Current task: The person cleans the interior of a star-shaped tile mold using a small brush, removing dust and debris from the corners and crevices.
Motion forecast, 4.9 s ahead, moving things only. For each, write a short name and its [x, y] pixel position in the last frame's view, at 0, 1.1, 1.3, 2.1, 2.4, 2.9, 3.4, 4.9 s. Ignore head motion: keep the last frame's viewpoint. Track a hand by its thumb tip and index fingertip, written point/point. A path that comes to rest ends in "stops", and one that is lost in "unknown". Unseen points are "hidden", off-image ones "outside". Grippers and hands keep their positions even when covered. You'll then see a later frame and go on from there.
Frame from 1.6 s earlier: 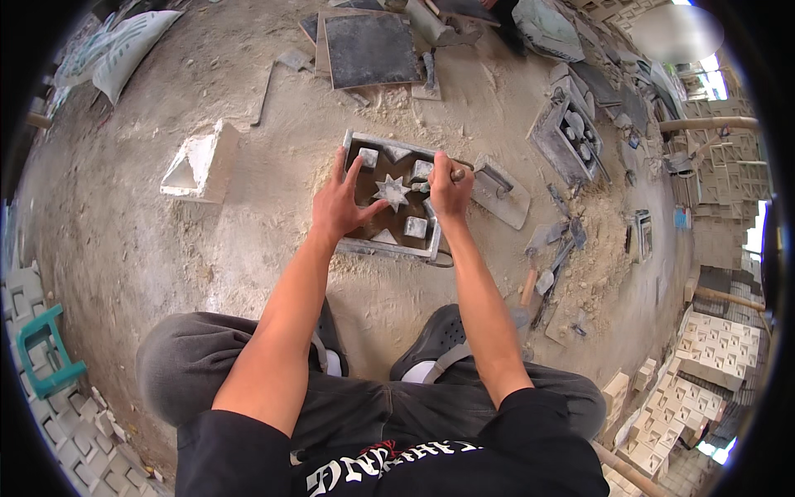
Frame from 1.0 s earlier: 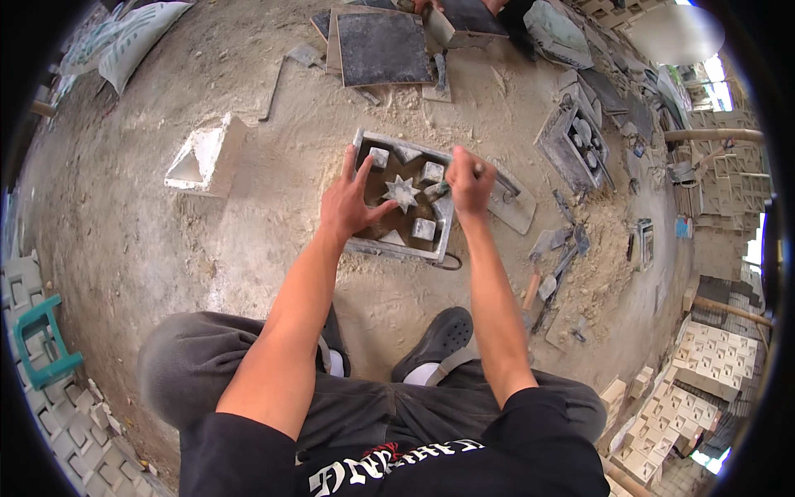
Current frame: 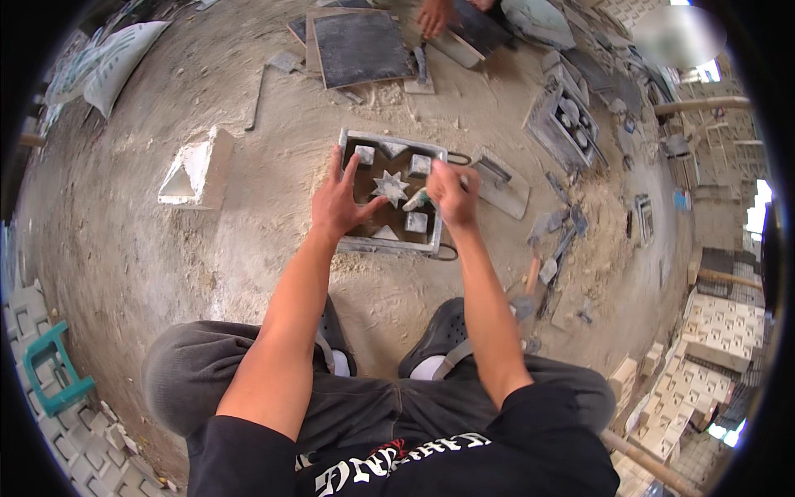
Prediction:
small green-handled paintbrush: [430, 193] [411, 213] [428, 204] [440, 201] [439, 198] [442, 204] [472, 224] [449, 229]
right hand: [441, 165]/[449, 199] [416, 187]/[427, 217] [474, 160]/[460, 188] [442, 177]/[446, 200] [435, 177]/[439, 198] [454, 178]/[455, 206] [515, 201]/[502, 234] [473, 207]/[466, 234]

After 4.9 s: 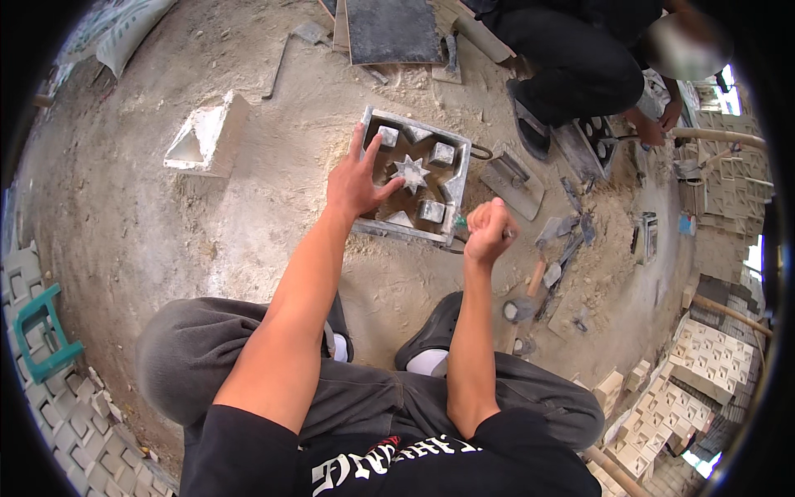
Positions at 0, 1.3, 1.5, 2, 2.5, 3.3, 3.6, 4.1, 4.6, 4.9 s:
small green-handled paintbrush: [468, 222] [459, 187] [464, 193] [461, 191] [461, 189] [460, 191] [468, 188] [465, 189] [454, 192] [461, 189]
right hand: [495, 204]/[485, 230] [489, 161]/[485, 192] [501, 183]/[487, 206] [494, 154]/[490, 191] [481, 157]/[483, 185] [485, 158]/[476, 185] [495, 156]/[484, 183] [491, 155]/[483, 184] [467, 163]/[467, 190] [490, 155]/[480, 183]

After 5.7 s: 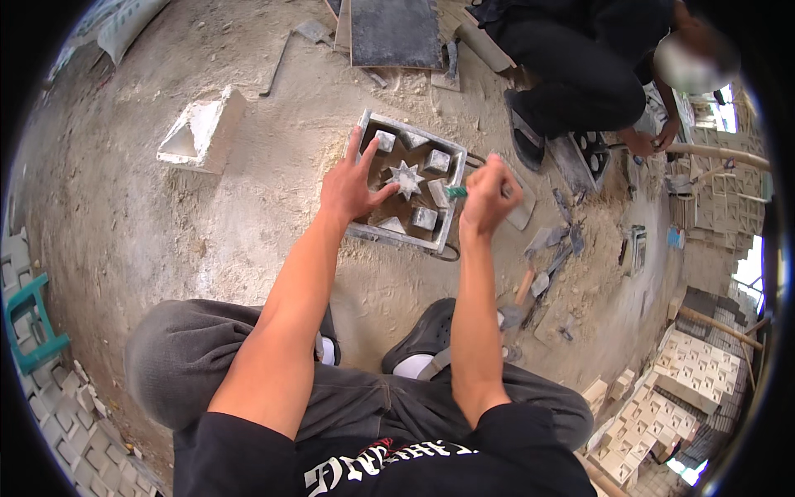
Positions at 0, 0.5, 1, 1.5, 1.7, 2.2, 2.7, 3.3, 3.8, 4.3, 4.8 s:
small green-handled paintbrush: [465, 191] [464, 196] [463, 192] [460, 191] [459, 182] [464, 182] [458, 200] stops
right hand: [492, 158]/[479, 184] [495, 163]/[482, 189] [487, 161]/[472, 182] [493, 157]/[478, 174] [489, 147]/[477, 169] [490, 147]/[482, 170] [476, 171]/[474, 200] [463, 174]/[458, 194] [454, 172]/[454, 199] [467, 179]/[466, 202] [496, 171]/[482, 204]

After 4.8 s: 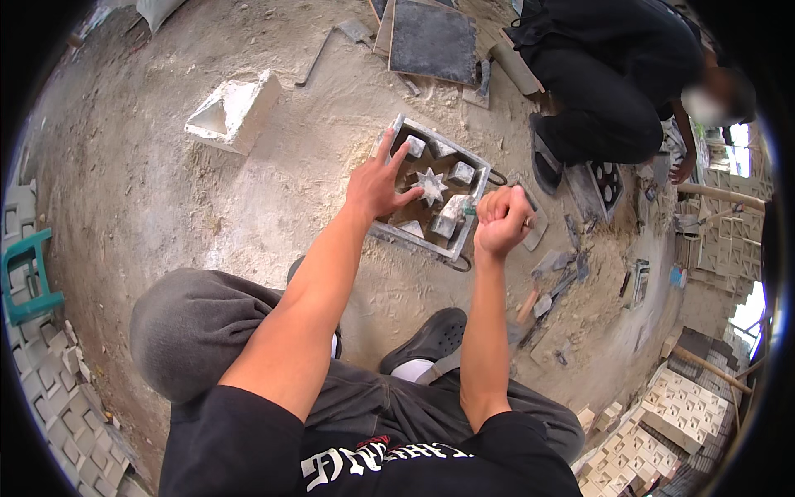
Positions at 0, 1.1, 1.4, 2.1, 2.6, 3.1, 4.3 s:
small green-handled paintbrush: [476, 211] [462, 221] [457, 216] [465, 221] [456, 229] [449, 212] [443, 214]
left hand: [420, 191]/[406, 144] [420, 190]/[407, 141] [422, 190]/[408, 143] [423, 189]/[411, 142] [410, 172]/[407, 143] [405, 170]/[405, 144] [397, 160]/[388, 136]
right hand: [520, 188]/[503, 217] [483, 200]/[478, 229] [470, 197]/[468, 226] [474, 194]/[471, 220] [485, 199]/[475, 235] [476, 179]/[464, 210] [454, 193]/[450, 218]

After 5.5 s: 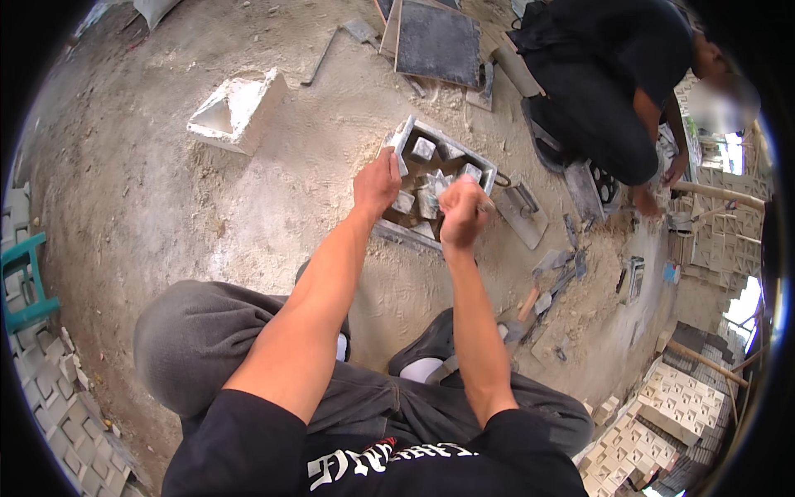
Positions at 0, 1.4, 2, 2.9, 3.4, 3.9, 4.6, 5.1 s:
small green-handled paintbrush: [445, 204] [441, 201] [441, 195] [443, 197] [442, 196] [447, 200] [450, 195] [428, 209]
left hand: [395, 156]/[393, 152] [398, 155]/[396, 150] [394, 151]/[392, 148] [396, 148]/[392, 146] [362, 234]/[344, 215] [358, 333]/[361, 307] [378, 336]/[378, 297] [358, 332]/[360, 295]
right hand: [470, 180]/[458, 208] [450, 179]/[443, 200] [456, 178]/[449, 201] [458, 173]/[448, 195] [448, 171]/[447, 194] [457, 176]/[453, 201] [458, 167]/[452, 194] [422, 189]/[421, 215]

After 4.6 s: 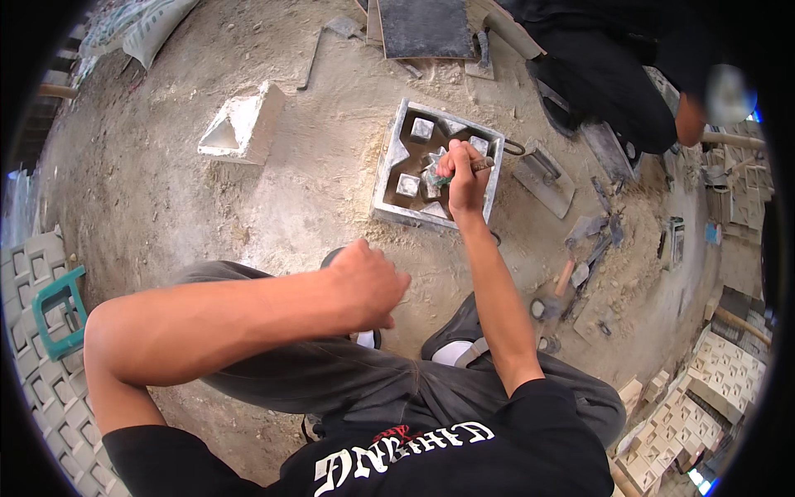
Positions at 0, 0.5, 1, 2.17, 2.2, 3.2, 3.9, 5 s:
small green-handled paintbrush: [450, 175] [423, 192] [430, 190] [445, 191] [447, 190] [460, 193] [454, 191] [403, 178]
left hand: [386, 325]/[385, 286] [362, 322]/[363, 286] [364, 347]/[369, 312] [379, 375]/[380, 329] [381, 377]/[383, 330] [382, 380]/[385, 332] [384, 381]/[390, 334] [389, 391]/[393, 340]
right hand: [452, 144]/[452, 174] [412, 174]/[419, 199] [415, 170]/[425, 200] [464, 161]/[469, 194] [460, 164]/[466, 195] [489, 154]/[483, 187] [478, 149]/[473, 183] [380, 152]/[399, 177]

